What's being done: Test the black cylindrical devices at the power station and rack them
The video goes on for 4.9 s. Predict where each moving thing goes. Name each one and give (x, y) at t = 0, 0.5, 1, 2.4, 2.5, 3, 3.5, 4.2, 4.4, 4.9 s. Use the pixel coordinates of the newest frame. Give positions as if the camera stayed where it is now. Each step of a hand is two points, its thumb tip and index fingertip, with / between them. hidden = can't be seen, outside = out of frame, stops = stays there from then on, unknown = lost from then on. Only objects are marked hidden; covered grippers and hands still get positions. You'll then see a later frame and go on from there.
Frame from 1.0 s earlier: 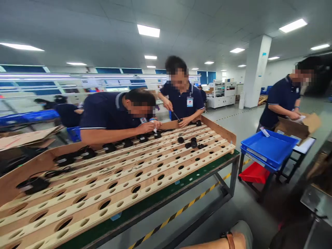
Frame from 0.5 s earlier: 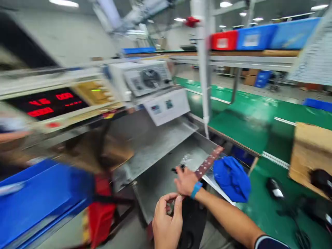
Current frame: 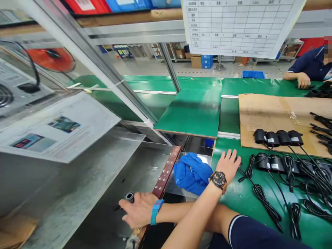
black cylindrical device with cable: (225, 180) (229, 190) hidden outside outside (105, 229) (118, 221) (118, 218) (120, 218) (120, 216)
black plastic pump head cover: (128, 199) (129, 200) hidden outside (64, 248) hidden hidden hidden hidden hidden
left hand: (235, 164)/(239, 157) (236, 197)/(226, 181) outside outside/(171, 247) outside outside/(114, 242) (110, 233)/(119, 232) (119, 230)/(126, 235) stops

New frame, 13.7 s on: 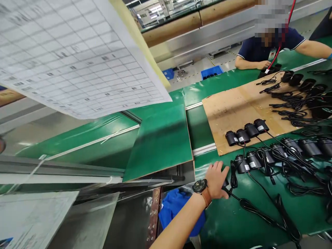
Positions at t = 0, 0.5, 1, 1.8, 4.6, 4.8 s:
black cylindrical device with cable: (224, 181) (212, 211) hidden outside outside outside
left hand: (228, 197)/(229, 168) (224, 232)/(217, 198) unknown

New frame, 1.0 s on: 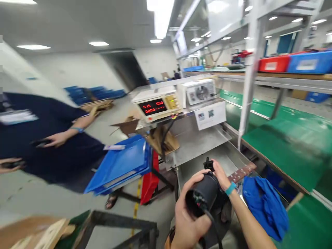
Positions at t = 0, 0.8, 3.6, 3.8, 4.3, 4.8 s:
black cylindrical device with cable: (203, 194) (195, 185) (203, 173) (205, 174) (205, 172) (205, 166)
black plastic pump head cover: (209, 165) (189, 174) hidden hidden hidden hidden
left hand: (210, 202)/(201, 178) (203, 189)/(195, 175) (203, 180)/(201, 184) stops
right hand: (213, 161)/(208, 160) (195, 175)/(193, 170) unknown

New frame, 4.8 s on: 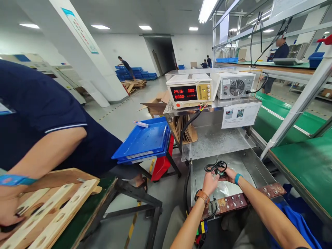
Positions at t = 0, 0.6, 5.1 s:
right hand: (218, 169)/(218, 170) (226, 166)/(221, 171) unknown

